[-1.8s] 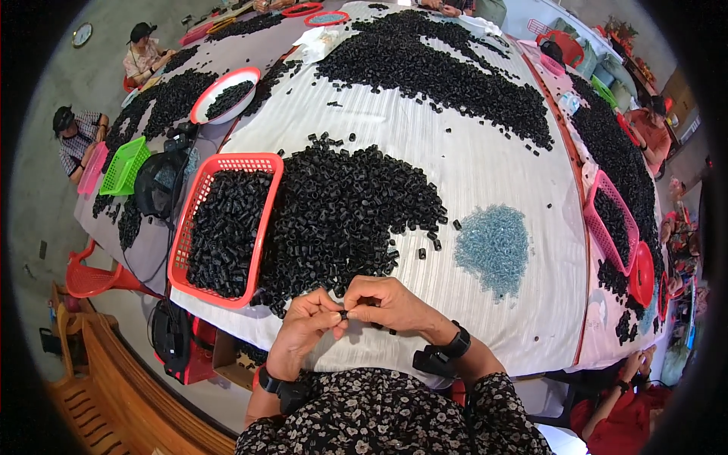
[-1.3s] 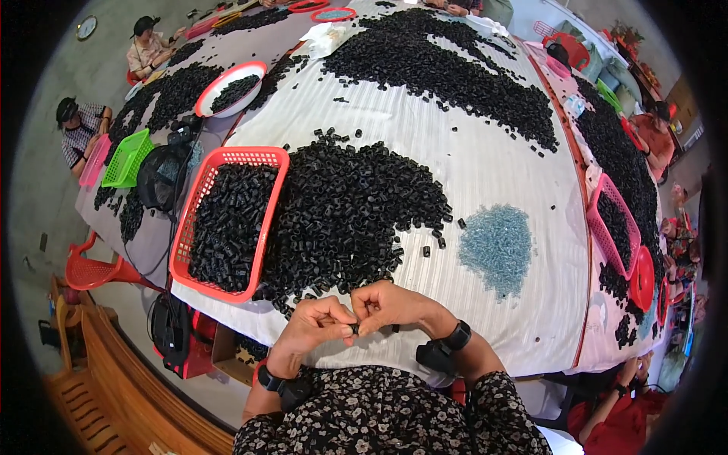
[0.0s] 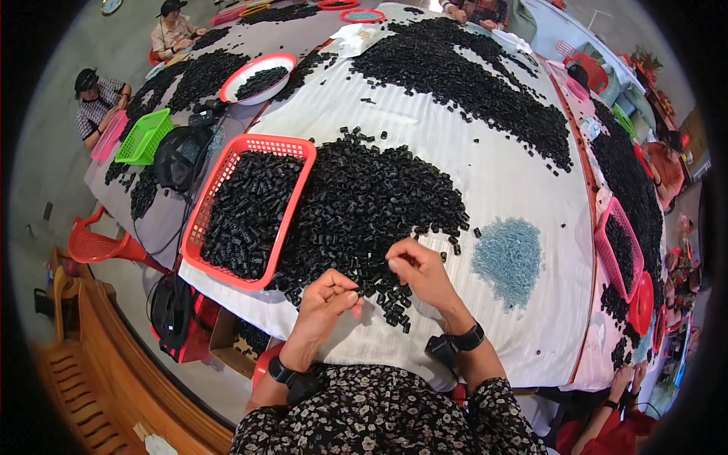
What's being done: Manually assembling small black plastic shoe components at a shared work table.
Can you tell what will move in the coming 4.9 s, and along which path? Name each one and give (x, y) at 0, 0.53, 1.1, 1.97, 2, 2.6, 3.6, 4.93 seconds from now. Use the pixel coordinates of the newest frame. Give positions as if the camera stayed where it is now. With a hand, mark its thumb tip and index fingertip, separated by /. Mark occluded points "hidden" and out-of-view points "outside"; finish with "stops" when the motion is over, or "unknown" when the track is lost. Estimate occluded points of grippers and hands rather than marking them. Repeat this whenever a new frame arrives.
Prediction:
small black plastic shell: (359, 292) (360, 287) (362, 290) (358, 294) (360, 296) hidden (269, 248) hidden
left hand: (355, 294)/(354, 288) (354, 289)/(354, 282) (357, 292)/(355, 286) (360, 295)/(354, 295) (360, 295)/(354, 295) (361, 295)/(351, 303) (275, 251)/(269, 242) (345, 296)/(348, 286)
right hand: (393, 261)/(391, 258) (373, 287)/(370, 280) (373, 287)/(368, 282) (366, 298)/(362, 290) (365, 299)/(362, 291) (363, 306)/(356, 292) (487, 280)/(488, 278) (374, 289)/(375, 281)

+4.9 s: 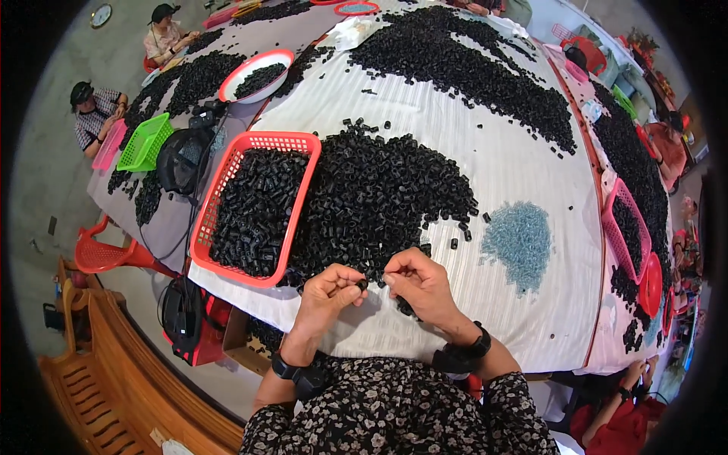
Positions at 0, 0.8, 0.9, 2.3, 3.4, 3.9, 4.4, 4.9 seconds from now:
small black plastic shell: (362, 284) (365, 289) (365, 289) (364, 304) (335, 283) (357, 282) stops
left hand: (358, 288)/(361, 277) (362, 290)/(364, 285) (361, 290)/(364, 284) (360, 302)/(362, 303) (329, 283)/(334, 280) (350, 281)/(354, 278) (354, 282)/(360, 282) (355, 284)/(362, 283)
right hand: (388, 278)/(388, 271) (375, 291)/(374, 287) (376, 291)/(373, 286) (366, 301)/(372, 296) (364, 293)/(363, 287) (375, 272)/(374, 275) (370, 283)/(368, 278) (374, 281)/(370, 275)

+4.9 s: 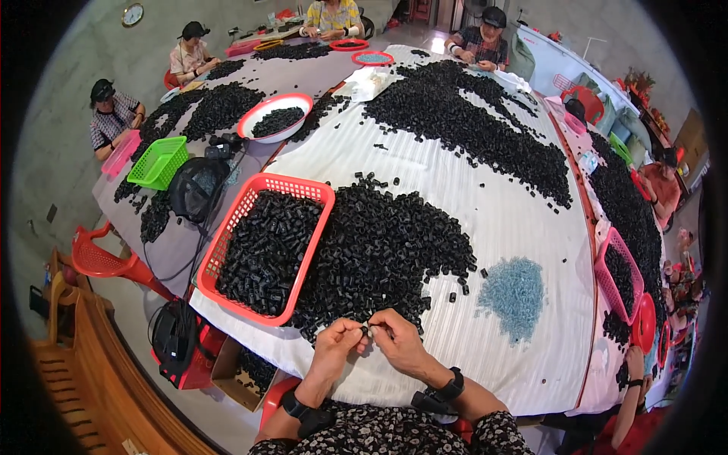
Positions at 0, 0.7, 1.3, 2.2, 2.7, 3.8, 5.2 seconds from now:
left hand: (358, 330)/(363, 330) (362, 335)/(364, 335) (363, 334)/(364, 335) (364, 335)/(363, 340) (365, 337)/(364, 341) (277, 292)/(271, 280) (367, 327)/(374, 314)
right hand: (376, 328)/(373, 323) (374, 332)/(373, 326) (372, 336)/(375, 333) (368, 346)/(367, 324) (368, 343)/(368, 325) (480, 314)/(479, 306) (422, 308)/(417, 299)

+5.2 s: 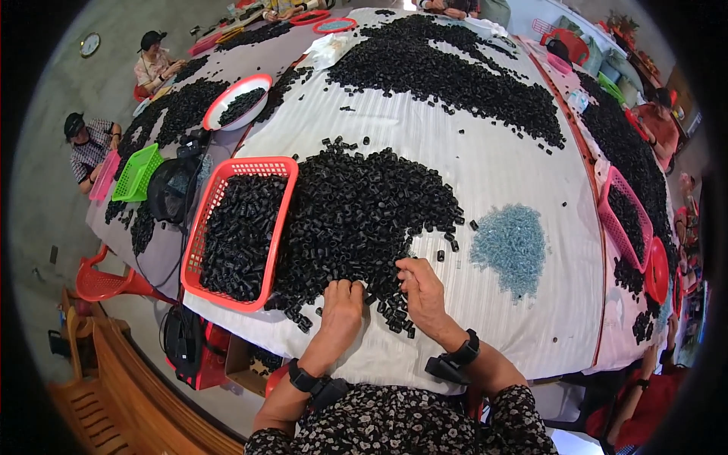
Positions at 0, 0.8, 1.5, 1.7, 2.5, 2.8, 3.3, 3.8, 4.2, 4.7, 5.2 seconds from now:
small black plastic shell: hidden (364, 298) (367, 299) (368, 299) (368, 299) (366, 299) (368, 301) (373, 307) (369, 302) (368, 308) (376, 310)
left hand: (355, 299)/(359, 285) (355, 302)/(357, 294) (365, 305)/(364, 290) (364, 305)/(364, 292) (363, 303)/(367, 293) (358, 301)/(367, 292) (362, 304)/(369, 293) (368, 309)/(369, 301) (362, 309)/(362, 303) (362, 310)/(366, 300) (373, 313)/(372, 302)
right hand: (408, 273)/(401, 264) (395, 283)/(392, 275) (398, 284)/(388, 278) (399, 282)/(392, 274) (391, 291)/(389, 286) (392, 290)/(389, 284) (389, 294)/(385, 289) (384, 307)/(382, 303) (392, 295)/(383, 293) (387, 296)/(383, 292) (384, 302)/(383, 297)

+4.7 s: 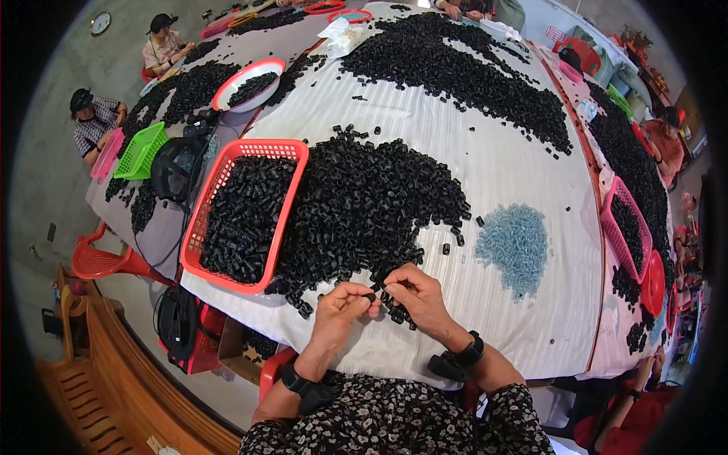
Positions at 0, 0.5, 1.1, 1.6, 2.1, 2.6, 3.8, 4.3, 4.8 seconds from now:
small black plastic shell: (371, 297) (379, 299) (373, 297) (364, 299) (373, 302) (368, 311) (359, 316) (356, 305) (360, 305)
left hand: (365, 298)/(369, 289) (375, 302)/(375, 291) (372, 303)/(370, 292) (372, 301)/(365, 294) (376, 308)/(376, 295) (368, 317)/(365, 311) (357, 319)/(357, 315) (351, 306)/(351, 302) (355, 305)/(356, 302)
right hand: (391, 286)/(387, 281) (387, 291)/(387, 286) (386, 296)/(385, 294) (387, 293)/(387, 291) (387, 297)/(384, 293) (378, 313)/(380, 311) (413, 288)/(406, 288) (418, 231)/(409, 225) (404, 277)/(403, 270)

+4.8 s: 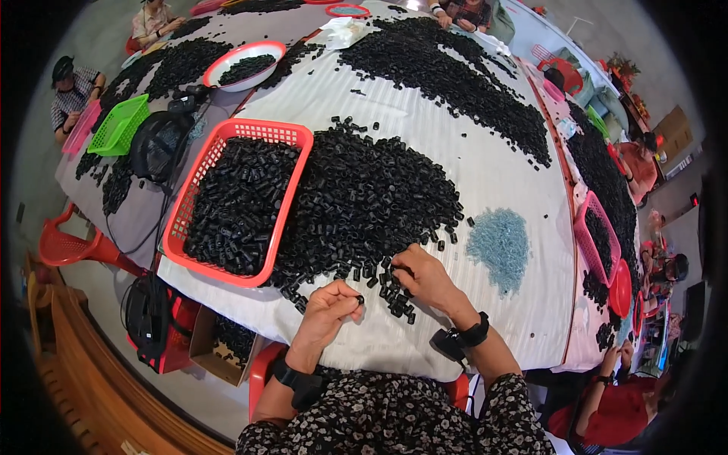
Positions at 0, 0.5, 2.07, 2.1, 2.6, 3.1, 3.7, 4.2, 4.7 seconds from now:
small black plastic shell: (359, 299) (363, 299) (381, 299) (382, 298) (382, 299) (376, 299) (377, 297) hidden hidden
left hand: (354, 298)/(355, 296) (359, 299)/(360, 297) (380, 304)/(379, 302) (380, 304)/(379, 302) (381, 304)/(378, 303) (374, 301)/(370, 306) (373, 297)/(370, 302) stops
right hand: (400, 272)/(399, 265) (399, 283)/(403, 275) (388, 303)/(386, 294) (389, 303)/(386, 294) (390, 303)/(386, 295) (384, 301)/(382, 294) (384, 298)/(382, 294) (378, 311)/(378, 297) (378, 308)/(379, 294)

